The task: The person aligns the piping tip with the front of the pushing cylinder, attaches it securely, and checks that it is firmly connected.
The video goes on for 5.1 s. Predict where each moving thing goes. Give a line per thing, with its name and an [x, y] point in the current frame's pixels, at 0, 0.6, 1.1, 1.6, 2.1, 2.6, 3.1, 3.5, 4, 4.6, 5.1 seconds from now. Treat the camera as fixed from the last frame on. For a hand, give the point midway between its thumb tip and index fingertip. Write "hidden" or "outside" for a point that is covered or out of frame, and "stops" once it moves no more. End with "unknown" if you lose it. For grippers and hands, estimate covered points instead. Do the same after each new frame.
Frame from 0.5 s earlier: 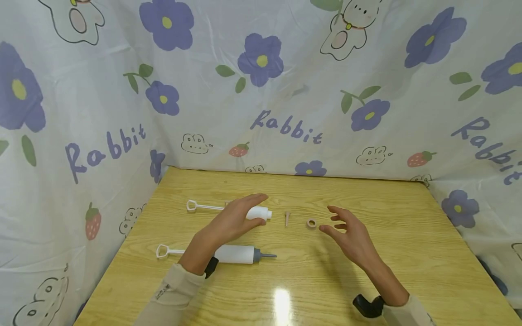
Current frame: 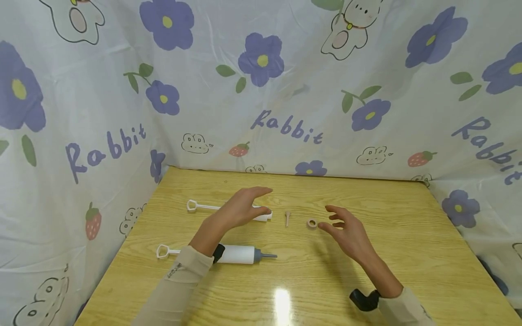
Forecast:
left hand: [265, 200] [271, 195] [276, 195] [281, 197] [281, 206] [282, 212] [281, 213] [282, 215] [281, 210] stops
right hand: [314, 214] [311, 212] [308, 212] [309, 213] [309, 214] [304, 218] [303, 220] [303, 220] [303, 220] [308, 218] [309, 217]

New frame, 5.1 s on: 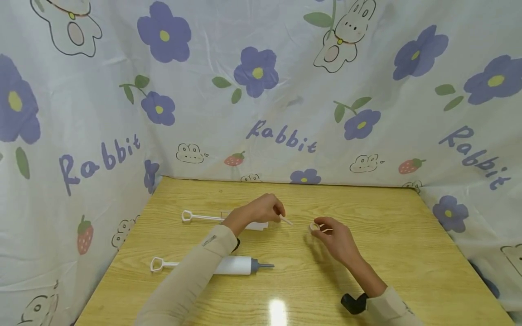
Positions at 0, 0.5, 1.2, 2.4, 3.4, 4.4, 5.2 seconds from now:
thin pink piping tip: [286, 220] [285, 223] [279, 222] [275, 228] [273, 228] [277, 231] [281, 230]
pink coupler ring: [314, 226] [313, 228] [309, 229] [303, 232] [301, 233] [296, 234] [294, 233]
left hand: [276, 218] [273, 222] [268, 222] [264, 227] [262, 229] [265, 231] [269, 231]
right hand: [305, 224] [305, 226] [300, 226] [294, 229] [292, 231] [288, 232] [286, 231]

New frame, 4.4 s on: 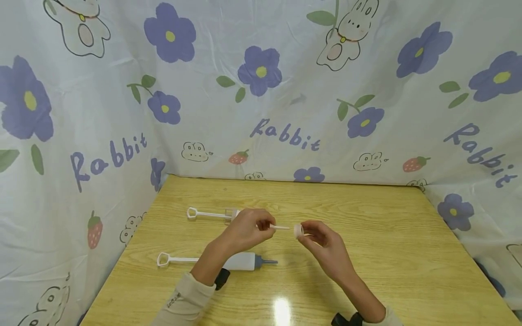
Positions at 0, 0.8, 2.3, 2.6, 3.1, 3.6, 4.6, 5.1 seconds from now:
thin pink piping tip: [280, 227] [284, 227] [294, 230] [296, 229] [299, 229] [303, 230] stops
left hand: [268, 227] [272, 228] [282, 229] [281, 230] [284, 230] stops

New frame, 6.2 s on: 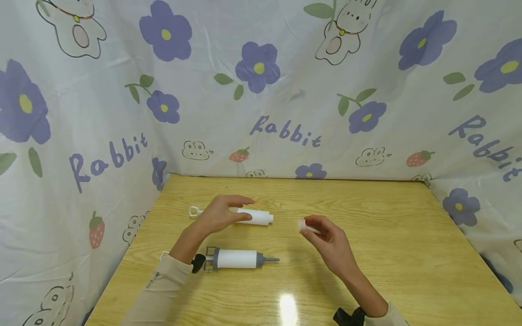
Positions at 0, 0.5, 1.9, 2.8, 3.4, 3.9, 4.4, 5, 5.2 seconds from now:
white piping syringe with pink collar: [252, 216] [252, 216] [247, 218] [255, 209] [257, 209] [259, 210] [262, 212] stops
thin pink piping tip: [310, 228] [310, 228] [309, 230] [312, 220] stops
pink coupler ring: [302, 225] [303, 225] [301, 226] [304, 217] stops
left hand: [247, 208] [240, 205] [234, 214] [240, 207] [242, 207] [243, 209] [246, 212] stops
right hand: [295, 224] [295, 224] [294, 224] [297, 216] [298, 214] [299, 213] [299, 212] [295, 213] [295, 213]

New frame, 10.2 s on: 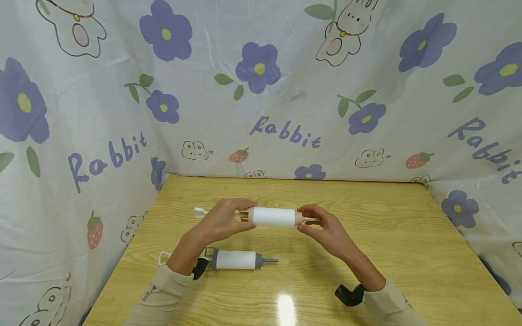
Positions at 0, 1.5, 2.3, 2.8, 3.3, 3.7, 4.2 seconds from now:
white piping syringe with pink collar: [266, 216] [268, 215] [269, 215] [269, 214] [262, 210] [253, 208] [244, 210]
thin pink piping tip: [311, 219] [310, 218] [311, 218] [311, 218] [305, 212] [296, 209] [281, 207]
pink coupler ring: [299, 217] [301, 217] [301, 217] [300, 215] [292, 210] [282, 209] [268, 209]
left hand: [250, 214] [256, 215] [259, 214] [263, 214] [257, 210] [248, 209] [237, 210]
right hand: [289, 216] [292, 216] [292, 215] [292, 215] [297, 209] [301, 210] [300, 212]

